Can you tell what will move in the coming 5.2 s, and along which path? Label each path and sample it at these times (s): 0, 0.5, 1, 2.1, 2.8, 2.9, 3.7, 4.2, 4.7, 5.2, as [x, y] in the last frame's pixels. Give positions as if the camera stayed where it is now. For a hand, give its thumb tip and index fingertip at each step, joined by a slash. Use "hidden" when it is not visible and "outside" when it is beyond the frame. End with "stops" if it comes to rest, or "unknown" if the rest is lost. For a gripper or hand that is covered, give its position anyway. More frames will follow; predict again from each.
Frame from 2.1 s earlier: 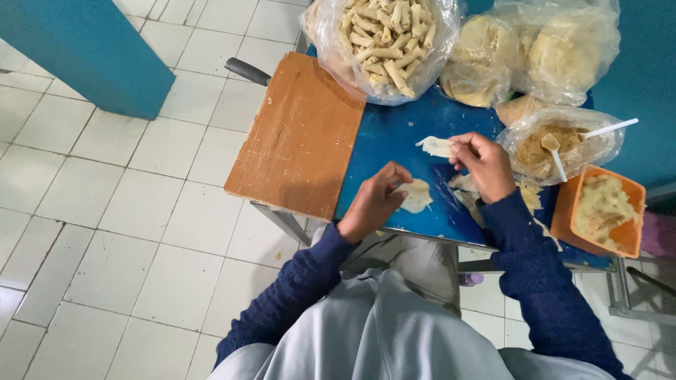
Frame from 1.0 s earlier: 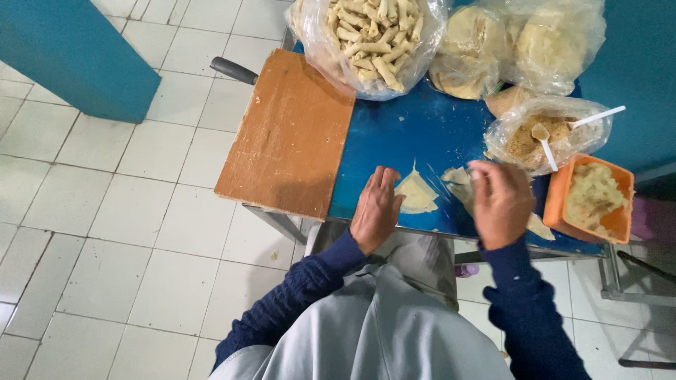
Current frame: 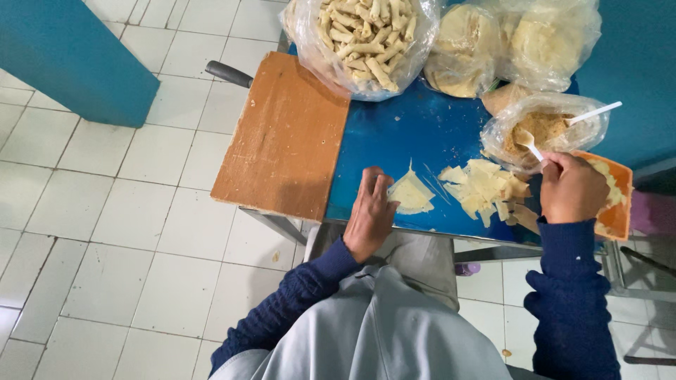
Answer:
small white plastic spoon: [531, 147] [540, 146] [433, 201] [463, 182] [535, 137] stops
left hand: [394, 204]/[392, 180] [393, 204]/[390, 194] [391, 203]/[394, 192] [400, 204]/[400, 194] [399, 204]/[401, 194] [399, 205]/[402, 194] [409, 208]/[407, 201] [400, 199]/[407, 194] [399, 202]/[407, 194] [408, 199]/[410, 190]
right hand: [546, 159]/[544, 155] [558, 165]/[558, 161] [460, 215]/[455, 204] [490, 207]/[489, 199] [431, 205]/[439, 202] [432, 205]/[438, 203] [426, 195]/[422, 192] [417, 203]/[417, 196] [419, 197]/[420, 193] [418, 193]/[420, 192]

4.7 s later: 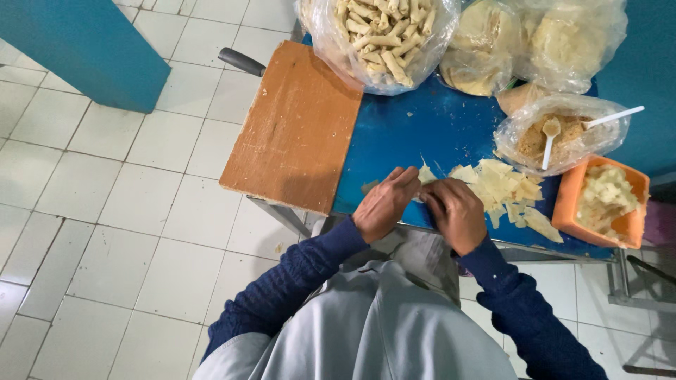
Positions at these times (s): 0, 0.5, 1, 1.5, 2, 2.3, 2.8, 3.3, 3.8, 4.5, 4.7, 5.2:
thin pastry wrapper piece: [426, 180] [422, 185] [423, 183] [424, 179] [430, 175] [426, 175] [434, 87] hidden hidden hidden hidden hidden
small white plastic spoon: [549, 139] [549, 139] [549, 139] [549, 139] [549, 139] [549, 139] [549, 139] [550, 140] [557, 147] [547, 154] [553, 155] [436, 196]
left hand: [406, 199]/[415, 191] [415, 196]/[418, 187] [413, 188]/[414, 182] [412, 191]/[416, 175] [409, 196]/[424, 176] [410, 198]/[420, 182] [406, 204]/[419, 191] [409, 197]/[416, 185] [408, 195]/[402, 182] [399, 196]/[402, 176] [398, 197]/[401, 175] [396, 191]/[397, 173]
right hand: [426, 194]/[428, 191] [426, 191]/[428, 190] [424, 191]/[427, 187] [439, 205]/[435, 187] [446, 192]/[436, 172] [438, 191]/[433, 177] [462, 95]/[456, 85] [548, 161]/[572, 150] [560, 169]/[562, 163] [573, 179]/[572, 173] [580, 188]/[577, 180] [473, 213]/[467, 201]

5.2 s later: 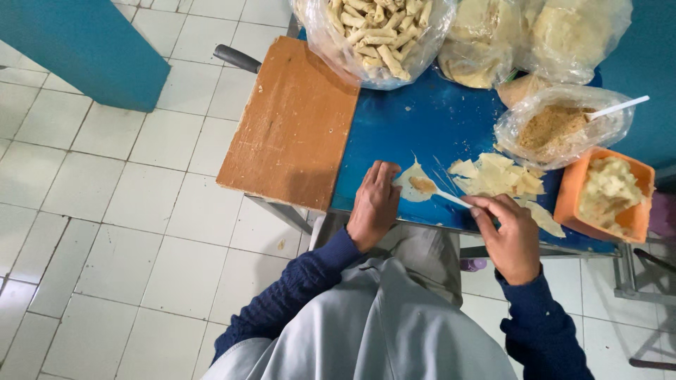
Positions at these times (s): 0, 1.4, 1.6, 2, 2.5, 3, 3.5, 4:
small white plastic spoon: [436, 191] [548, 135] stops
left hand: [395, 186]/[397, 168] [403, 189]/[407, 178] [404, 191]/[409, 177] [408, 187]/[413, 176] [413, 193]/[413, 187] [412, 188]/[412, 184] [414, 184]/[413, 178] [413, 177]/[415, 174]
right hand: [474, 208]/[468, 196] [438, 194]/[446, 187] [441, 191]/[445, 190] [437, 195]/[431, 184] [434, 186]/[434, 184] [422, 191]/[425, 186] [424, 186]/[426, 182] [433, 187]/[435, 179]

